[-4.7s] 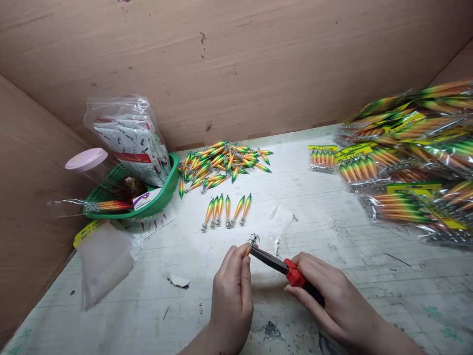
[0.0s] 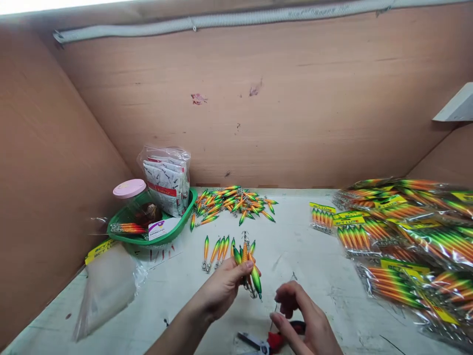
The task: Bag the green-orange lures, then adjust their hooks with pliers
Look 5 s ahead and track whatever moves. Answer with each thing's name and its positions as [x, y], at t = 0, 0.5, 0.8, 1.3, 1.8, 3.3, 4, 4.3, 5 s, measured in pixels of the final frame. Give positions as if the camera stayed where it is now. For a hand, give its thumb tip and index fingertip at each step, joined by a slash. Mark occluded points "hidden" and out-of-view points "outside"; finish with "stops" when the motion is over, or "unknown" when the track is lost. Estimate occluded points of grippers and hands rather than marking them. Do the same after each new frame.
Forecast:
green-orange lure: [255, 279] [272, 271] [278, 279] [265, 260] [256, 257] stops
green-orange lure: [245, 254] [243, 273] [234, 272] [233, 273] [240, 277] [260, 259] stops
green-orange lure: [238, 259] [235, 278] [227, 277] [219, 276] [221, 278] [233, 296] [225, 280] [228, 288] [194, 254]
green-orange lure: [247, 276] [245, 295] [237, 291] [234, 289] [234, 292] [250, 316] [274, 301] [276, 304] [288, 318]
left hand: [254, 256]/[254, 272] [252, 279]/[255, 291] [242, 276]/[246, 281] [230, 271]/[240, 280] [238, 278]/[248, 278] [255, 301]/[267, 305] [229, 273]/[238, 279] [237, 278]/[242, 277] [202, 252]/[198, 251]
right hand: [269, 314]/[276, 300] [288, 289]/[283, 282] [296, 274]/[293, 278] [263, 237]/[268, 247] [250, 294]/[241, 298] [242, 296]/[252, 297] [275, 281]/[274, 285] [276, 281]/[273, 286] [287, 293]/[283, 298]

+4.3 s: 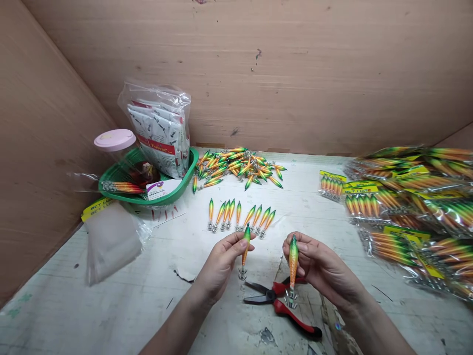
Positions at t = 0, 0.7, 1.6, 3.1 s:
red and black pliers: [279, 298] [279, 298] [284, 297] [307, 300]
green-orange lure: [245, 249] [200, 215] [215, 211] [215, 211]
green-orange lure: [293, 263] [304, 276] [259, 277] [260, 282]
left hand: [251, 239]/[254, 238] [208, 213]/[203, 212] [260, 267]/[270, 272] [265, 283]/[269, 294]
right hand: [295, 244]/[289, 248] [306, 254]/[297, 258] [287, 308]/[288, 294] [314, 313]/[312, 319]

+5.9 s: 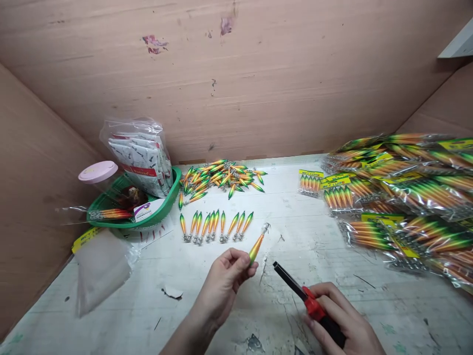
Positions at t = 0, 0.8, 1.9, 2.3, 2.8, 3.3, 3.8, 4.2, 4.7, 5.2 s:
red and black pliers: hidden [266, 288] [269, 296] [262, 296] [272, 299] [245, 335] [250, 332] stops
green-orange lure: [233, 225] [233, 225] [233, 225] [233, 225] [233, 225] [233, 225] [233, 225] [233, 225] [218, 225] [221, 225]
green-orange lure: [240, 224] [240, 224] [240, 224] [240, 224] [240, 224] [240, 224] [240, 224] [240, 224] [223, 225] [226, 225]
green-orange lure: [247, 224] [247, 224] [247, 224] [247, 224] [247, 224] [247, 224] [247, 224] [247, 224] [226, 226] [229, 226]
green-orange lure: [256, 248] [244, 273] [243, 277] [244, 276] [229, 262] [258, 228] [242, 224] [242, 224] [234, 224] [232, 225]
left hand: [253, 255]/[245, 260] [243, 277]/[251, 271] [243, 281]/[253, 277] [238, 287]/[247, 270] [229, 261]/[241, 261] [260, 232]/[259, 237] [218, 217]/[224, 212] [185, 224]/[191, 218] [192, 228]/[194, 224] [199, 234]/[198, 219]

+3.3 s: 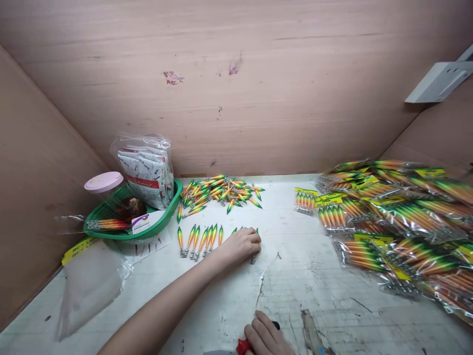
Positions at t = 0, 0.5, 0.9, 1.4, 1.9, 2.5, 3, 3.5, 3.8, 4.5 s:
green-orange lure: [228, 240] [228, 240] [228, 240] [218, 240] [219, 240] hidden hidden hidden hidden hidden
green-orange lure: [234, 239] [234, 239] [234, 239] [222, 240] [224, 240] hidden hidden hidden hidden hidden
green-orange lure: [240, 239] [240, 239] [240, 239] [224, 241] [227, 241] hidden hidden hidden hidden hidden
green-orange lure: [255, 245] [240, 239] [240, 239] [231, 239] [230, 241] hidden hidden hidden hidden hidden
green-orange lure: hidden hidden hidden hidden hidden hidden hidden [251, 188] [226, 158] [242, 240]
green-orange lure: hidden hidden hidden hidden hidden hidden hidden [260, 198] [261, 196] [286, 220]
left hand: [258, 249]/[257, 254] [216, 232]/[222, 226] [183, 238]/[189, 232] [189, 242]/[192, 238] [197, 249]/[197, 233] [266, 210]/[264, 205] [264, 220]/[264, 218] [258, 188]/[255, 185] [225, 150]/[223, 149] [240, 227]/[237, 223]

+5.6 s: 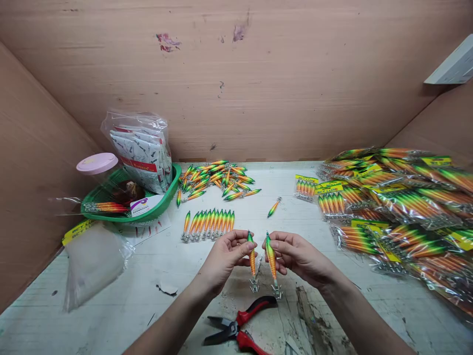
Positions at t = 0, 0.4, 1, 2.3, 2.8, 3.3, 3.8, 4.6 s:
green-orange lure: [252, 257] [257, 268] [238, 224] stops
green-orange lure: [271, 259] [268, 267] [249, 226] [240, 224] stops
green-orange lure: hidden hidden hidden [233, 236] [237, 242] [246, 246] [251, 255] [180, 224]
green-orange lure: [273, 208] [273, 208] [273, 208] [261, 192] [273, 196] [261, 233] [250, 264] [256, 271]
left hand: [258, 245]/[252, 239] [265, 256]/[258, 249] [245, 214]/[243, 209] [233, 229]/[223, 226] [235, 235]/[228, 224] [246, 241]/[241, 227] [253, 250]/[251, 233] [179, 218]/[181, 215]
right hand: [269, 244]/[271, 250] [265, 251]/[267, 257] [244, 214]/[245, 215] [250, 200]/[249, 194] [273, 189]/[270, 187] [270, 219]/[264, 215] [268, 234]/[259, 230] [275, 243]/[266, 239]

